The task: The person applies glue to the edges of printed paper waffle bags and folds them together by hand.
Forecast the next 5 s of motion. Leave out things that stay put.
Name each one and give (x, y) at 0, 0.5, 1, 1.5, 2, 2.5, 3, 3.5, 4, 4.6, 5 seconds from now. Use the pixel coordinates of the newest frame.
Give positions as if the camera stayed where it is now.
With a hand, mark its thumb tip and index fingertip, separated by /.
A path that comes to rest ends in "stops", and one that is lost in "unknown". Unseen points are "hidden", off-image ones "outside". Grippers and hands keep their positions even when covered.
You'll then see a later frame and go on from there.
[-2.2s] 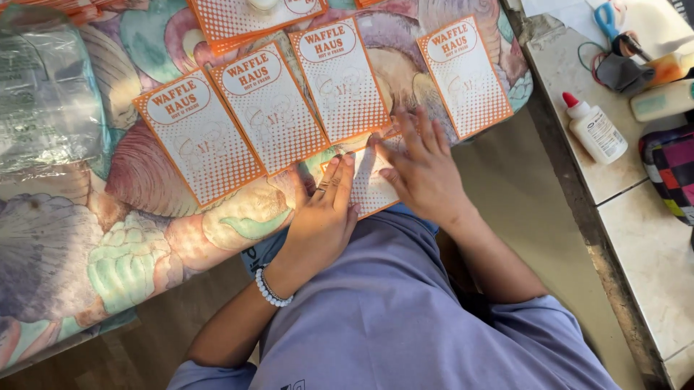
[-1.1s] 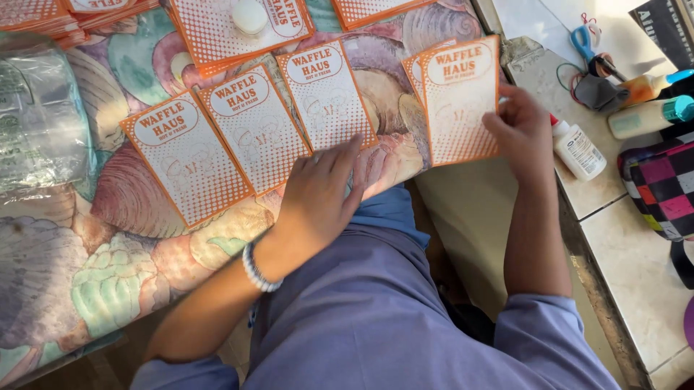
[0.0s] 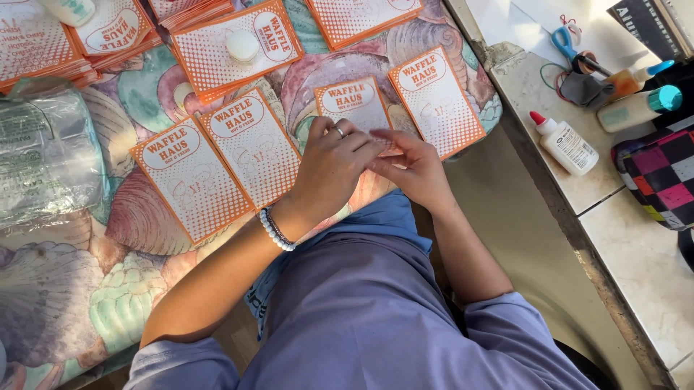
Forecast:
orange and white paper waffle bag: (358, 125) (353, 128) (354, 125) (348, 127) (343, 125) (355, 116) (371, 111) (374, 108) (372, 106) (373, 104) (377, 100)
white glue bottle with red tip: (566, 146) (566, 146) (566, 146) (566, 146) (566, 146) (566, 146) (566, 146) (559, 137) (581, 144) outside (563, 138)
left hand: (372, 146)/(382, 136) (369, 164)/(380, 159) (373, 170)/(357, 118) (357, 159)/(351, 156) (348, 155)/(346, 156) (359, 166)/(347, 164) (351, 166)/(358, 149) (354, 159)/(367, 132) (340, 150)/(351, 124) (346, 152)/(354, 124) (351, 153)/(358, 123)
right hand: (369, 163)/(373, 130) (371, 172)/(379, 167) (386, 162)/(390, 157) (385, 161)/(391, 156) (384, 154)/(391, 155) (405, 142)/(409, 138) (444, 153)/(479, 112) (548, 166)/(570, 124) (575, 165)/(600, 132) outside (652, 173)/(687, 153)

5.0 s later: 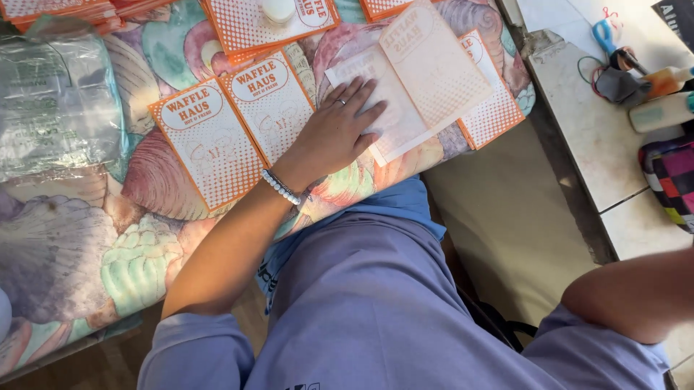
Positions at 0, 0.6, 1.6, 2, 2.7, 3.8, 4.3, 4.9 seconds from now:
orange and white paper waffle bag: (407, 85) (405, 86) (404, 89) (403, 89) (405, 91) (403, 93) (404, 89) (396, 94)
white glue bottle with red tip: (602, 135) (425, 143) (426, 148) (430, 149) (472, 127) (458, 129) (492, 116) (575, 142)
left hand: (377, 136)/(387, 105) (381, 154)/(384, 106) (380, 155)/(384, 106) (380, 156)/(384, 107) (379, 156)/(386, 107) (379, 156)/(384, 107) (377, 157)/(383, 107) (387, 67)/(374, 54)
right hand: (693, 176)/outside (407, 144)/(419, 150) (412, 145)/(420, 154) (416, 143)/(426, 147) (464, 117)/(466, 134) (453, 119)/(456, 135) (487, 108)/(491, 118) (585, 134)/(577, 134)

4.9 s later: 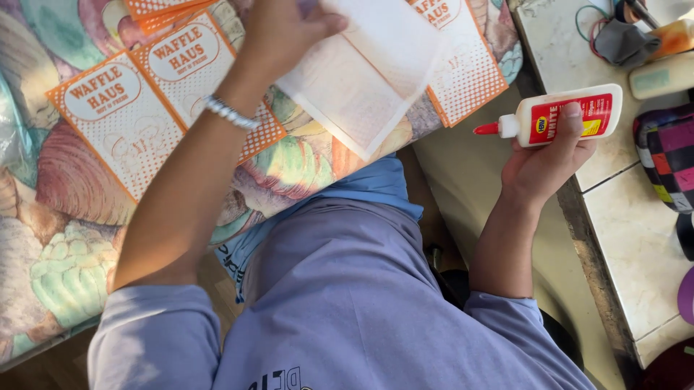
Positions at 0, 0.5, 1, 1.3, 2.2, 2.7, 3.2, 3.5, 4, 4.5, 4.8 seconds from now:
orange and white paper waffle bag: (360, 60) (337, 90) (340, 73) (338, 72) (336, 73) (335, 73) (337, 76) (340, 77) stops
white glue bottle with red tip: (564, 117) (536, 95) (418, 122) (359, 129) (361, 129) (359, 130) (378, 127) (435, 95) (455, 83) (472, 73) (463, 80)
left hand: (346, 25)/(330, 8) (275, 92)/(303, 84) (306, 120)/(292, 68) (315, 129)/(295, 72) (317, 137)/(297, 74) (320, 136)/(298, 77) (317, 137)/(298, 86) (317, 137)/(299, 78) (315, 139)/(297, 78) (317, 136)/(295, 66) (316, 136)/(295, 66)
right hand: (576, 108)/(568, 105) (558, 91)/(531, 91) (396, 117)/(410, 112) (333, 129)/(341, 132) (342, 126)/(353, 127) (342, 123)/(353, 122) (363, 118)/(376, 122) (419, 86)/(437, 81) (443, 74)/(461, 69) (458, 63)/(470, 65) (451, 67)/(462, 71)

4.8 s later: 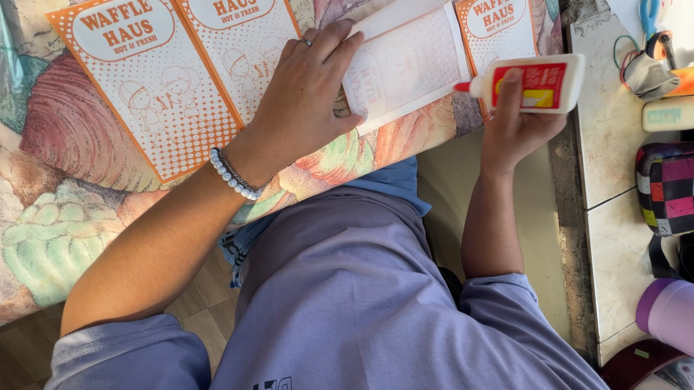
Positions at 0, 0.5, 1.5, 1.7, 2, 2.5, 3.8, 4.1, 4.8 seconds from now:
orange and white paper waffle bag: (403, 63) (406, 57) (396, 61) (398, 60) (397, 62) (447, 67) (391, 161) (372, 160) (387, 157)
white glue bottle with red tip: (528, 85) (635, 92) (640, 150) (630, 146) (614, 140) (621, 150) stops
left hand: (361, 118)/(360, 38) (358, 115)/(373, 38) (397, 61)/outside (408, 53)/outside (404, 59)/(395, 1) (430, 64)/(414, 68) (377, 180)/(382, 175) (349, 170)/(351, 165) (348, 151)/(345, 145)
right hand: (516, 70)/(523, 75) (634, 82)/(642, 77) (654, 142)/(667, 165) (640, 135)/(659, 155) (641, 134)/(638, 147) (679, 133)/outside (426, 200)/(421, 155) (457, 148)/(447, 134) (442, 147)/(485, 65)

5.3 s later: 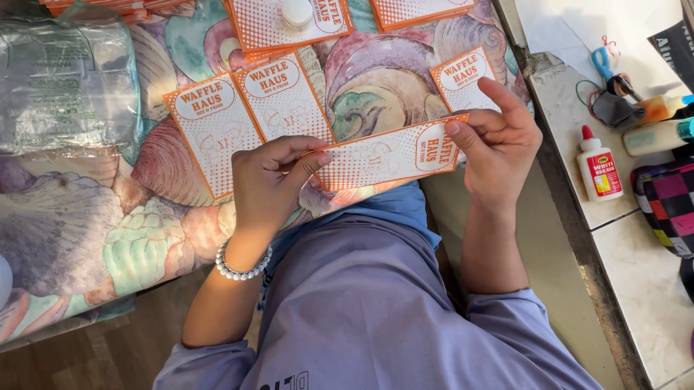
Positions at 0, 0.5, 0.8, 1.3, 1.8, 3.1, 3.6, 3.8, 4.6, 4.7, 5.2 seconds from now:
orange and white paper waffle bag: (388, 154) (392, 162) (396, 173) (389, 179) (396, 175) (481, 96) stops
orange and white paper waffle bag: (284, 105) (284, 105) (284, 105) (284, 105) (284, 105) (337, 105) (351, 105) (349, 106) (373, 88) (373, 88) (385, 98)
white glue bottle with red tip: (597, 168) (597, 168) (597, 168) (597, 168) (597, 168) (597, 168) (597, 168) (597, 168) (597, 168) (597, 168) (618, 166)
left hand: (323, 153)/(319, 144) (328, 149)/(326, 146) (344, 183)/(348, 161) (363, 218)/(358, 177) (370, 213)/(360, 178) (355, 137)/(374, 119) (358, 141)/(337, 118) (358, 159)/(340, 136) (354, 178)/(361, 143) (354, 169)/(367, 137) (354, 150)/(374, 113)
right hand: (451, 126)/(486, 84) (451, 117)/(489, 72) (423, 130)/(424, 120) (387, 172)/(379, 141) (477, 168)/(486, 146) (383, 151)/(405, 113) (385, 145)/(390, 138) (390, 140)/(396, 135) (447, 133)/(502, 90) (489, 135)/(525, 99) (573, 175)/(629, 158)

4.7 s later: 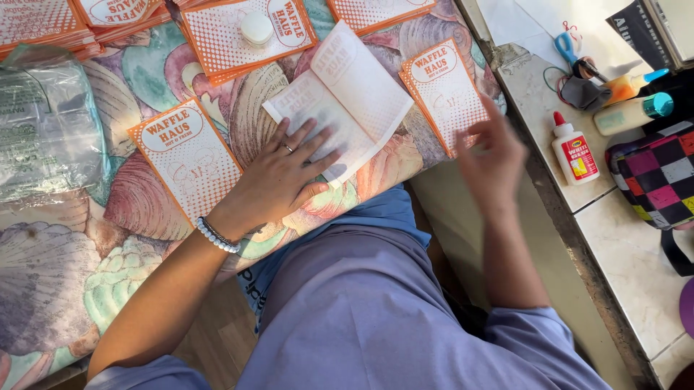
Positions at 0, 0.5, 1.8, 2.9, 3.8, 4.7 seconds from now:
orange and white paper waffle bag: (339, 104) (353, 110) (356, 127) (346, 116) stops
white glue bottle with red tip: (574, 153) (589, 150) hidden (374, 171) (397, 162) (420, 154)
left hand: (332, 186)/(341, 151) (330, 164)/(345, 126) (337, 167)/(370, 124) (324, 183)/(358, 145) stops
right hand: (461, 135)/(491, 98) (547, 162)/(598, 141) unknown

